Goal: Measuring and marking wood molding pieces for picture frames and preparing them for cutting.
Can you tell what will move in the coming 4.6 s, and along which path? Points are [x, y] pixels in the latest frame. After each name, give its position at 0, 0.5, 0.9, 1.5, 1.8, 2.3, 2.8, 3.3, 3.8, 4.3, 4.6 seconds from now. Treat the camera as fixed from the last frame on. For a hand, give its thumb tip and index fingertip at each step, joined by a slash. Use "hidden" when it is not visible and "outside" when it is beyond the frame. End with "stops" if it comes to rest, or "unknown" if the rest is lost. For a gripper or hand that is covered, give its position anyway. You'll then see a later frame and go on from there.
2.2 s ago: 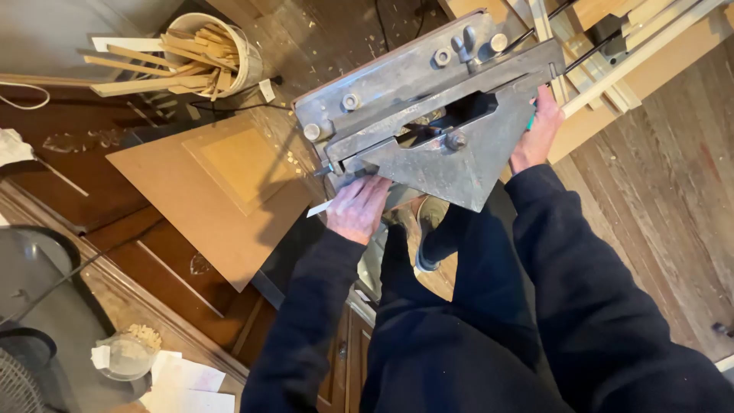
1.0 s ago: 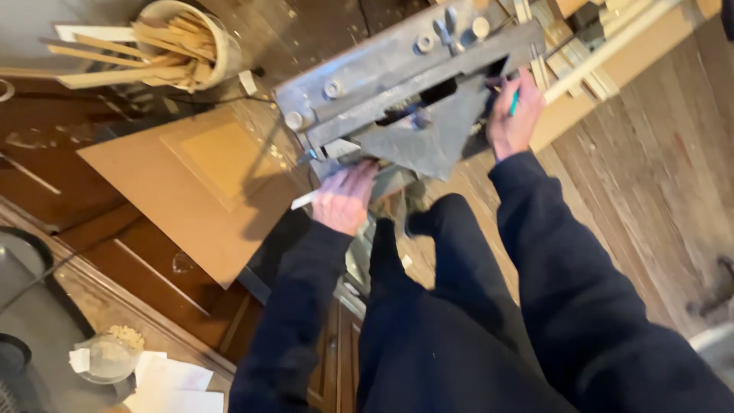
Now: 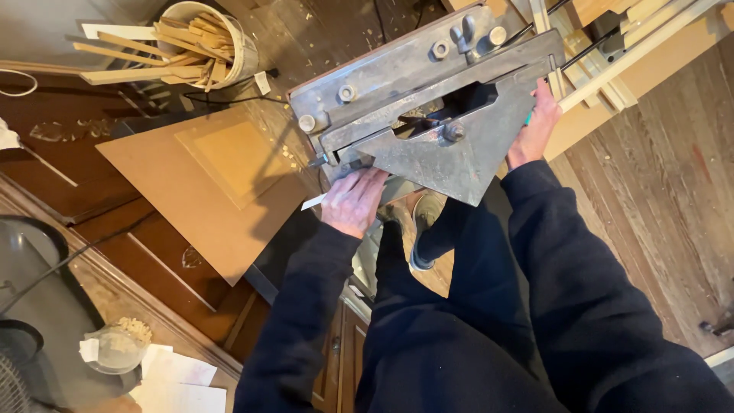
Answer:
teal pencil: [529, 118] [520, 115] [527, 103] [524, 95] [569, 78] [555, 72] outside outside [612, 203] [615, 218] [647, 218]
short mitered wood molding piece: [349, 188] [350, 192] [344, 191] [340, 185] [338, 216] [332, 335] [606, 412] [733, 343] [587, 194] [553, 183] [523, 156]
short mitered wood molding piece: [546, 40] [546, 40] [546, 40] [546, 40] [542, 58] [524, 36] [702, 342] [597, 213] [544, 143] [508, 139] [466, 110]
left hand: [376, 187]/[383, 168] [375, 188]/[381, 171] [373, 184]/[373, 174] [362, 181]/[361, 168] [351, 216]/[354, 204] [319, 327]/[331, 292] [599, 385]/[647, 301] outside [653, 256]/[670, 177] [584, 243]/[596, 166] [512, 196]/[512, 91]
right hand: [514, 96]/[527, 88] [518, 87]/[506, 89] [533, 80]/[510, 92] [517, 84]/[505, 88] [546, 69]/[554, 69] [522, 73]/[540, 68] outside outside [541, 229]/[553, 173] [539, 250]/[566, 187] [560, 251]/[611, 192]

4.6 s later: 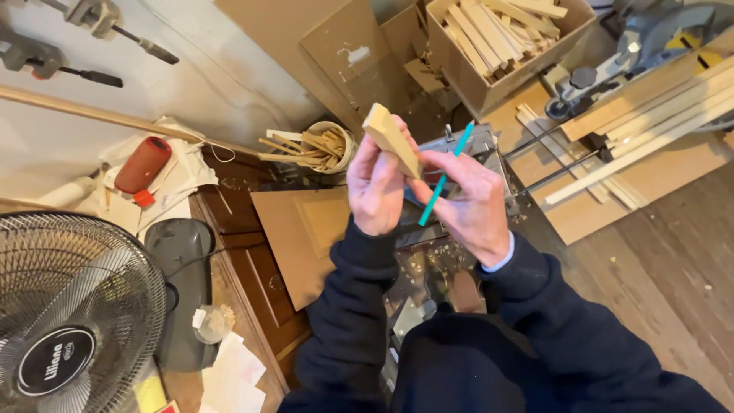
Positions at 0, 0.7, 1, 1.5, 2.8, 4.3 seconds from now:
teal pencil: [446, 173] [529, 47] [661, 77] outside [609, 341] [640, 342]
short mitered wood molding piece: [390, 142] [509, 40] hidden hidden hidden hidden
short mitered wood molding piece: [397, 140] [505, 20] [641, 33] [705, 244] [580, 318] [554, 327]
long wood molding strip: [637, 153] [637, 153] [637, 153] [725, 116] [512, 379] [534, 404]
left hand: [390, 158]/[395, 126] [347, 300]/[347, 275] [486, 273]/[487, 248] [566, 201]/[569, 176] [458, 245]/[474, 241] [479, 265]/[504, 262]
right hand: [413, 185]/[421, 157] [525, 44]/[535, 33] [617, 81]/[627, 65] [701, 274]/[717, 263] [571, 345]/[568, 312] [555, 340]/[601, 345]

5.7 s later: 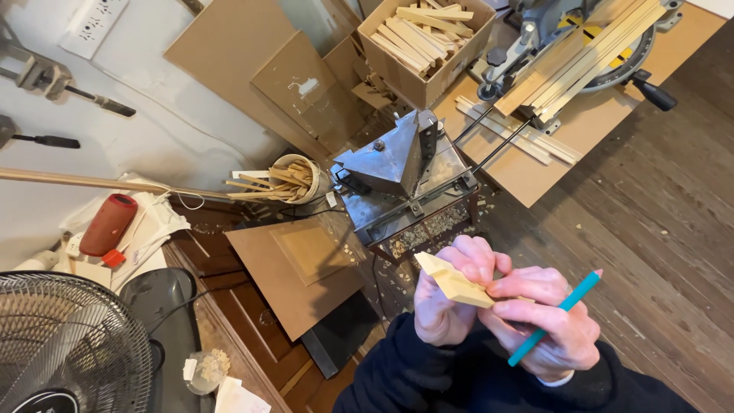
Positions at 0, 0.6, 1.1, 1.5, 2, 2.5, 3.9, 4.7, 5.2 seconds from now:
teal pencil: [555, 318] [557, 323] [559, 325] [559, 327] [558, 330] [558, 330] [542, 336] [556, 323] [500, 273]
short mitered wood molding piece: [461, 287] [461, 292] [462, 299] [461, 302] [460, 306] [459, 306] [456, 332] [449, 324] [346, 257]
long wood molding strip: [450, 275] [448, 278] [447, 281] [446, 283] [444, 286] [444, 286] [454, 295] [446, 290] [481, 275]
left hand: [450, 292]/[471, 280] [444, 290]/[474, 284] [443, 300]/[476, 290] [439, 307]/[474, 293] [435, 312]/[473, 297] [440, 308]/[473, 297] [456, 363]/[485, 286] [460, 338]/[484, 290] [302, 263]/[331, 221]
right hand: [470, 302]/[507, 301] [470, 308]/[508, 307] [472, 314]/[508, 311] [471, 319]/[507, 314] [469, 323]/[507, 317] [468, 320]/[505, 316] [450, 366]/[453, 318] [442, 358]/[471, 316] [443, 311]/[449, 255]

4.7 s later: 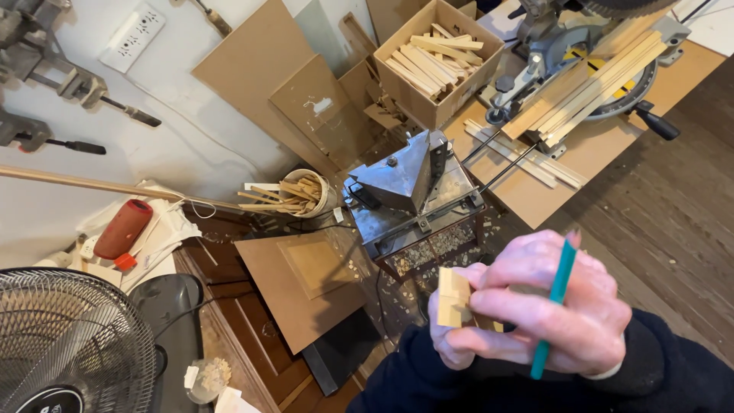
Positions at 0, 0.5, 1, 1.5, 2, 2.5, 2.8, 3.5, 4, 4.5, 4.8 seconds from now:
teal pencil: [556, 304] [506, 271] [497, 231] [494, 228] [500, 241] [549, 292] [507, 281] [500, 280] [665, 238] [706, 241] [723, 227]
short mitered wood molding piece: [456, 313] [357, 251] [371, 184] [350, 206] [332, 226] [300, 244] [297, 240] [302, 242] [345, 206] [490, 155] [498, 172]
long wood molding strip: [454, 287] [488, 270] [488, 242] [476, 250] [469, 243] [445, 229] [444, 224] [440, 228] [478, 212] [637, 214] [634, 191]
left hand: [466, 330]/[490, 289] [321, 249]/[349, 213] [337, 172]/[349, 153] [310, 198]/[328, 169] [315, 238]/[330, 171] [386, 244]/[376, 206] [375, 243]/[366, 205] [384, 245]/[375, 206] [430, 210]/[419, 180] [508, 171]/[504, 163] [509, 191]/[505, 189]
right hand: [449, 339]/[477, 295] [450, 307]/[458, 252] [453, 229]/[456, 209] [449, 249]/[442, 222] [444, 264]/[442, 232] [557, 298]/[503, 245] [473, 260]/[470, 239] [469, 263]/[463, 246] [621, 235]/[607, 214] [667, 239]/[675, 228] [686, 226]/[691, 218]

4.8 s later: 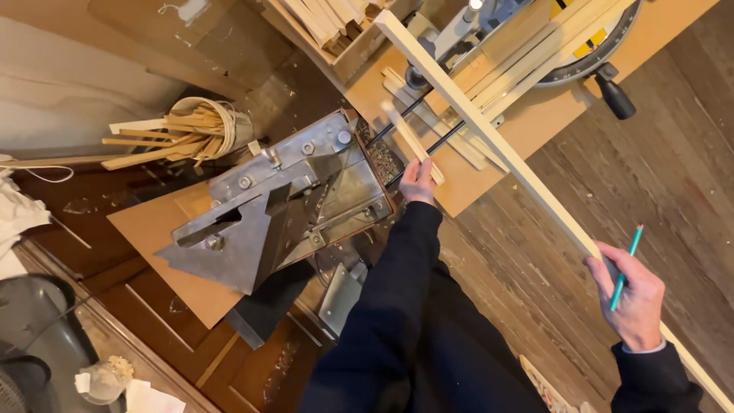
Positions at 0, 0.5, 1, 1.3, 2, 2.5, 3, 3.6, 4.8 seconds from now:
teal pencil: [626, 267] [614, 271] [402, 223] [365, 167] [448, 217] [399, 163] [420, 166] hidden [361, 220]
short mitered wood molding piece: [413, 142] [360, 120] stops
long wood molding strip: [550, 204] [516, 214] [309, 259] [305, 200] [290, 249] [326, 198] [302, 214] [359, 167] [339, 181]
left hand: [427, 160]/[424, 153] [455, 236]/[437, 216] [210, 306]/[208, 292] [232, 258]/[230, 243] [227, 278]/[224, 264] [241, 253]/[236, 239] [269, 238]/[264, 227] [263, 238]/[259, 224] [254, 243]/[255, 226]
right hand: [591, 259]/[599, 248] [579, 266]/[578, 246] [387, 244]/[376, 227] [350, 185]/[353, 173] [441, 192]/[427, 181] [383, 180]/[392, 170] [407, 171]/[402, 154] [362, 194]/[362, 180] [353, 209]/[348, 200]

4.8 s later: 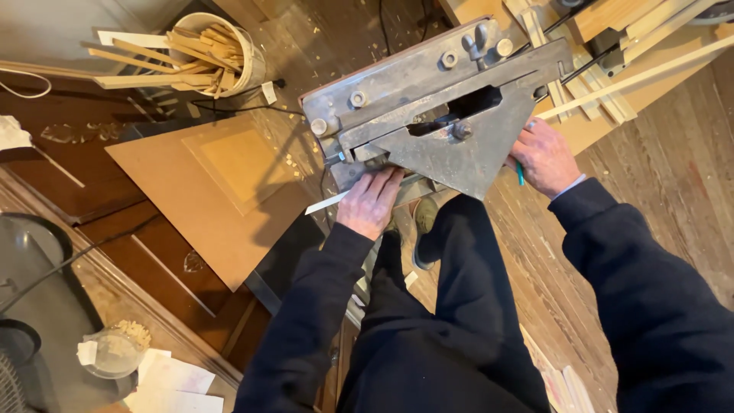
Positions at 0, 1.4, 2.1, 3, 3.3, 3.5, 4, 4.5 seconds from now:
teal pencil: [520, 173] [537, 149] [616, 98] [543, 112] [538, 116] [564, 89] hidden hidden
long wood molding strip: [545, 116] [601, 110] [654, 78] [652, 61] stops
left hand: [387, 191]/[399, 168] [396, 189]/[400, 175] [392, 187]/[392, 180] [405, 183]/[411, 164] [405, 184]/[410, 167] [404, 187]/[409, 170] [400, 190]/[406, 177] [396, 188]/[411, 165]
right hand: [506, 160]/[505, 148] [534, 156]/[521, 143] [614, 111]/[609, 104] [531, 96]/[532, 100] [533, 96]/[535, 89] [527, 97]/[536, 87] [536, 95]/[533, 93] [526, 95]/[534, 88]

